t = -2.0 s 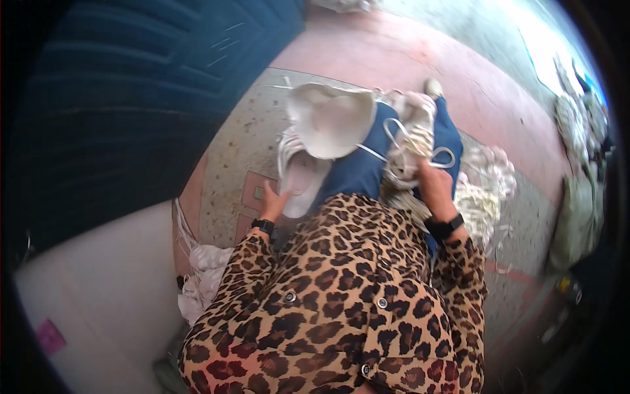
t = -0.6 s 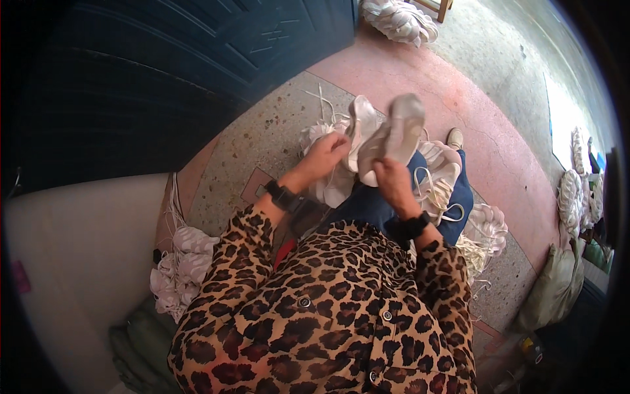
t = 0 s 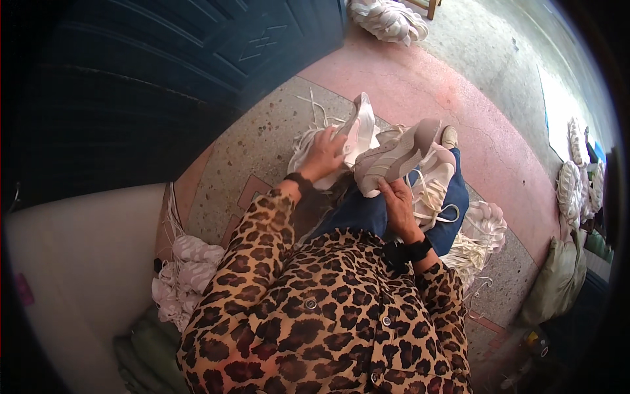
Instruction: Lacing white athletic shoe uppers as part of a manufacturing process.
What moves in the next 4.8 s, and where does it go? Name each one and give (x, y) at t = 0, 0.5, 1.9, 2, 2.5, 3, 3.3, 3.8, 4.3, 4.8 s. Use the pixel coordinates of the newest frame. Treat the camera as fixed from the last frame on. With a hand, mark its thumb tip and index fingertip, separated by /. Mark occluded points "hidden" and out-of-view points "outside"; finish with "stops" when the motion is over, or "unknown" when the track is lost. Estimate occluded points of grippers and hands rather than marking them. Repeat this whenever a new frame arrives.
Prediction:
white and pink shoe upper: (396, 158) (426, 187) (451, 216) (450, 211) (456, 216) (448, 216) (448, 216) (439, 212) (444, 219) (444, 219)
white and pink shoe upper: (356, 133) (338, 137) (330, 194) stops
white flat shoelace: hidden (399, 164) (451, 198) (450, 195) (440, 207) (447, 208) (452, 207) (464, 222) (448, 204) (479, 231)
left hand: (344, 159)/(346, 141) (369, 169)/(374, 157) (409, 241)/(420, 241) (409, 236)/(420, 236) (422, 233)/(423, 233) (438, 195)/(437, 188) (437, 201)/(435, 193) (440, 196)/(442, 188) (300, 161)/(303, 151) (244, 37)/(271, 47)
right hand: (381, 182)/(376, 175) (447, 202)/(435, 187) (440, 229)/(451, 223) (443, 226)/(453, 220) (445, 220)/(448, 213) (455, 239)/(453, 237) (458, 235)/(463, 232) (513, 281)/(514, 275) (499, 320)/(498, 318) (513, 349)/(512, 346)

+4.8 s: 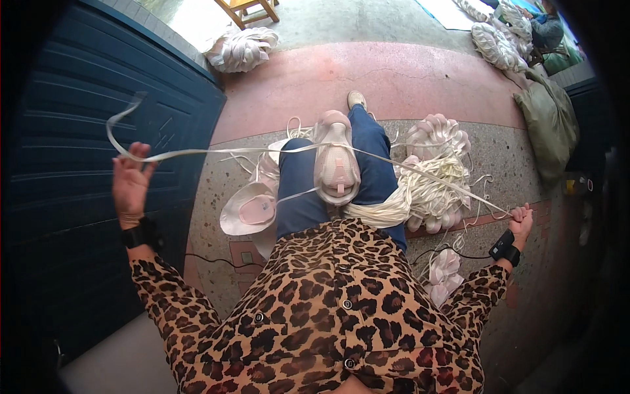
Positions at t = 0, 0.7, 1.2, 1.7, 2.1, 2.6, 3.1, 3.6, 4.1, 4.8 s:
white flat shoelace: (335, 145) (354, 151) (353, 149) (335, 144) (318, 140) (299, 141) (329, 145) (340, 145) (338, 144) (388, 142)
left hand: (116, 161)/(129, 155) (328, 144)/(323, 139) (325, 150)/(321, 146) (302, 145)/(304, 147) (213, 138)/(225, 131) (122, 130)/(127, 129) (283, 131)/(285, 139) (327, 154)/(327, 160) (325, 144)/(322, 146) (334, 156)/(325, 150)
right hand: (531, 208)/(526, 206) (539, 233)/(535, 235) (391, 172)/(385, 173) (360, 146)/(358, 141) (357, 146)/(353, 145) (352, 145)/(351, 145) (354, 154)/(355, 150) (356, 153)/(353, 150) (349, 158)/(352, 159) (558, 140)/(551, 142)

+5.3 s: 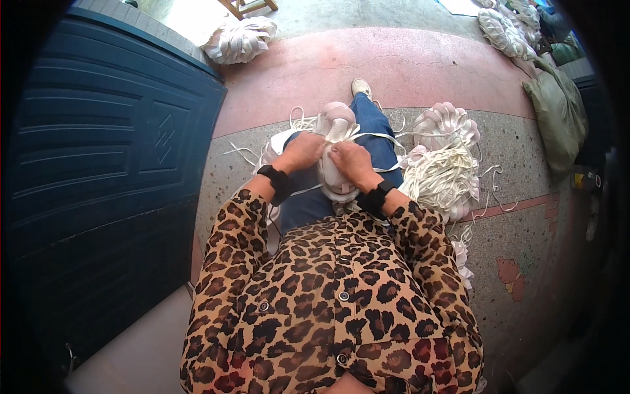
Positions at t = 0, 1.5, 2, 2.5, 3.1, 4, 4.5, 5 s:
white flat shoelace: (349, 138) (370, 134) (357, 138) (362, 135) (393, 151) (397, 142) (401, 146) (385, 150)
left hand: (323, 146)/(321, 148) (376, 177)/(383, 173) (340, 154)/(337, 157) (331, 141)/(334, 133) (328, 135)/(329, 136) (344, 130)/(337, 127) (353, 140)/(354, 137) (323, 127)/(325, 128)
right hand: (329, 154)/(335, 152) (385, 149)/(377, 148) (341, 154)/(340, 145) (378, 151)/(369, 150) unknown

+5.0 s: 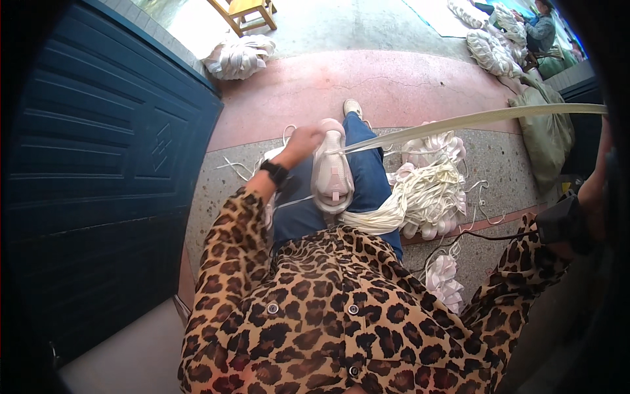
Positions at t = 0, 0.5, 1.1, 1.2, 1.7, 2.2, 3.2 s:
white flat shoelace: (384, 140) (400, 123) (365, 181) (359, 174) (343, 162) (345, 161) (343, 169)
left hand: (320, 138)/(322, 139) (320, 145)/(317, 149) (344, 156)/(342, 156) (342, 157)/(340, 156) (338, 144)/(338, 146) (341, 149)/(337, 148) (344, 151)/(344, 150)

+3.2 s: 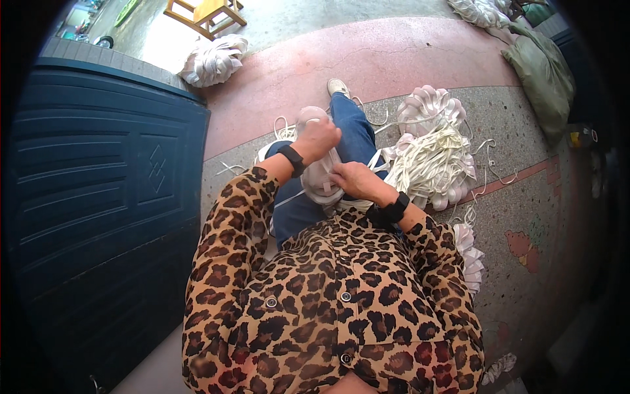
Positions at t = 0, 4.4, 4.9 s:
left hand: (327, 139)/(328, 137) (304, 147)/(308, 140) (306, 146)/(308, 131)

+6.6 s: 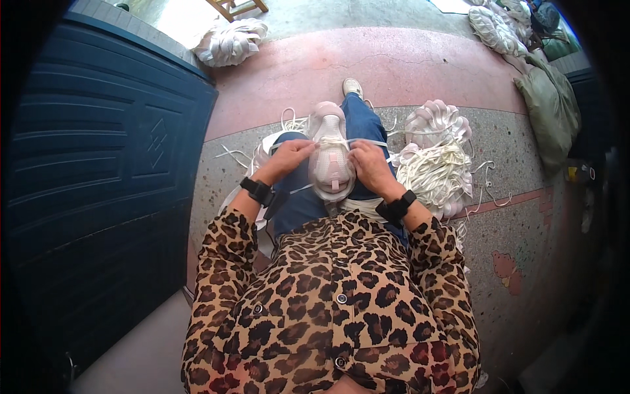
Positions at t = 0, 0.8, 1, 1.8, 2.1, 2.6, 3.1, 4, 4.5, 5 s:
white flat shoelace: (335, 143) (333, 138) (330, 140) (330, 141) (330, 140) (360, 129) (363, 135) (326, 143) (320, 134) (381, 136)
left hand: (312, 146)/(315, 144) (310, 148)/(307, 152) (311, 148)/(309, 151) (311, 156)/(312, 154) (315, 148)/(317, 143) (355, 134)/(355, 112) (355, 138)/(348, 119) (313, 146)/(313, 145) (292, 133)/(292, 133) (342, 150)/(344, 144)
right hand: (354, 159)/(352, 157) (348, 151)/(348, 145) (347, 151)/(346, 148) (346, 155)/(348, 152) (346, 155)/(345, 151) (347, 157)/(345, 152) (410, 115)/(405, 112) (324, 153)/(329, 152) (348, 141)/(350, 149) unknown

